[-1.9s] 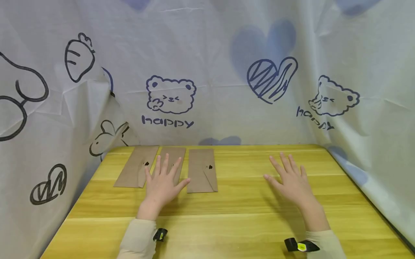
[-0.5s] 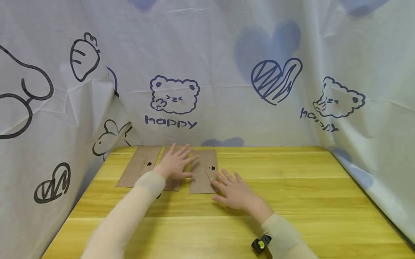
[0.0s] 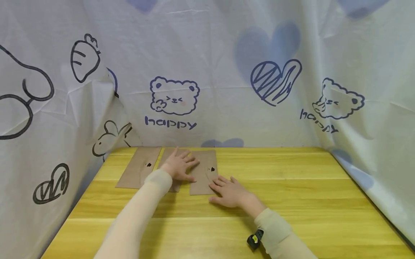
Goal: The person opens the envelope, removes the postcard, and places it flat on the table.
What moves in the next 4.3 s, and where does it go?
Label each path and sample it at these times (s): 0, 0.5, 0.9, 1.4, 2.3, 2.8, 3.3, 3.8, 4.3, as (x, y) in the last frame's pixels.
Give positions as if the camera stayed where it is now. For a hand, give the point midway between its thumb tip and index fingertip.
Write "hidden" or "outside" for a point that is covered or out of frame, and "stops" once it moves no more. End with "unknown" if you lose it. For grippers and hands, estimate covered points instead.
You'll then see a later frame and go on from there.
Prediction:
brown envelope with heart clasp: (204, 172) (204, 172) (214, 175) (227, 178) (259, 186) (273, 189) (288, 193) (299, 197) (304, 201)

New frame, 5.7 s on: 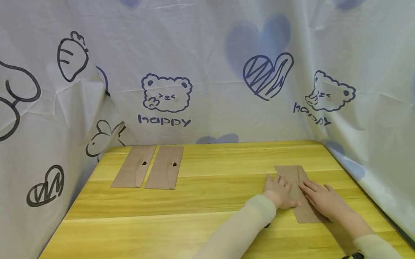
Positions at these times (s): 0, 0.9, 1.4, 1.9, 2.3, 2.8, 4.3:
left hand: (291, 189) (291, 189) (291, 189) (297, 195) (309, 203) (314, 207) (314, 206)
right hand: (296, 188) (320, 186) (315, 190) (314, 190) (314, 191) (314, 191) (314, 196)

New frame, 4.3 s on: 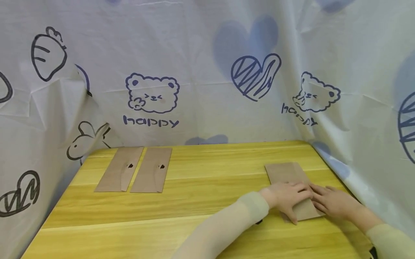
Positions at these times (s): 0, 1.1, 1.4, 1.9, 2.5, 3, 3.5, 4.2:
white postcard with red header: hidden (299, 177) (298, 178) (298, 178) (301, 182) (302, 182) (302, 182) (311, 183)
right hand: (301, 195) (300, 189) (297, 188) (297, 186) (300, 185) (299, 176) (296, 175) (309, 175)

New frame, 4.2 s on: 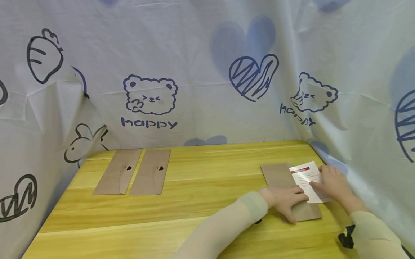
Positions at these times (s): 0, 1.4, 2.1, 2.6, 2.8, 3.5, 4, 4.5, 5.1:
white postcard with red header: (310, 183) (327, 184) (323, 187) stops
left hand: (297, 207) (296, 206) (287, 203) (286, 202) (286, 199) (257, 188) (221, 180) (189, 176) (156, 170)
right hand: (308, 175) (323, 176) (320, 179) (317, 172) (317, 169) (297, 163) (265, 172) (232, 180) (192, 189)

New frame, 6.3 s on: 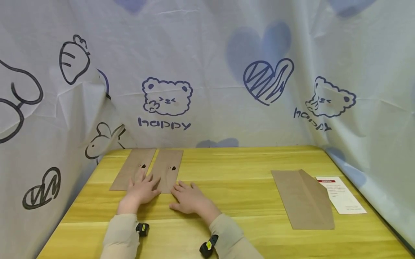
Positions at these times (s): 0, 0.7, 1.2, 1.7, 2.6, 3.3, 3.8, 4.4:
brown envelope with heart clasp: (164, 170) (177, 176) (187, 182) (203, 187) (220, 196) (227, 198) stops
left hand: (162, 181) (171, 184) (184, 189) (198, 196) (214, 206) (222, 208) stops
right hand: (171, 194) (184, 199) (197, 205) (214, 214) (233, 225) unknown

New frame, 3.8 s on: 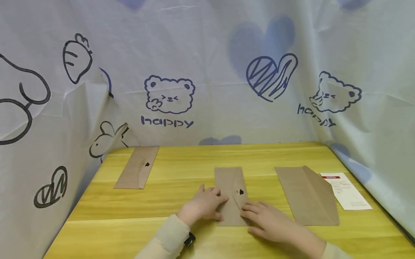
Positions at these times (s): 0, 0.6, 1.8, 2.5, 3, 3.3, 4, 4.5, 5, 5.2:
right hand: (240, 217) (232, 207) (235, 205) (250, 202) (249, 197) (247, 194) stops

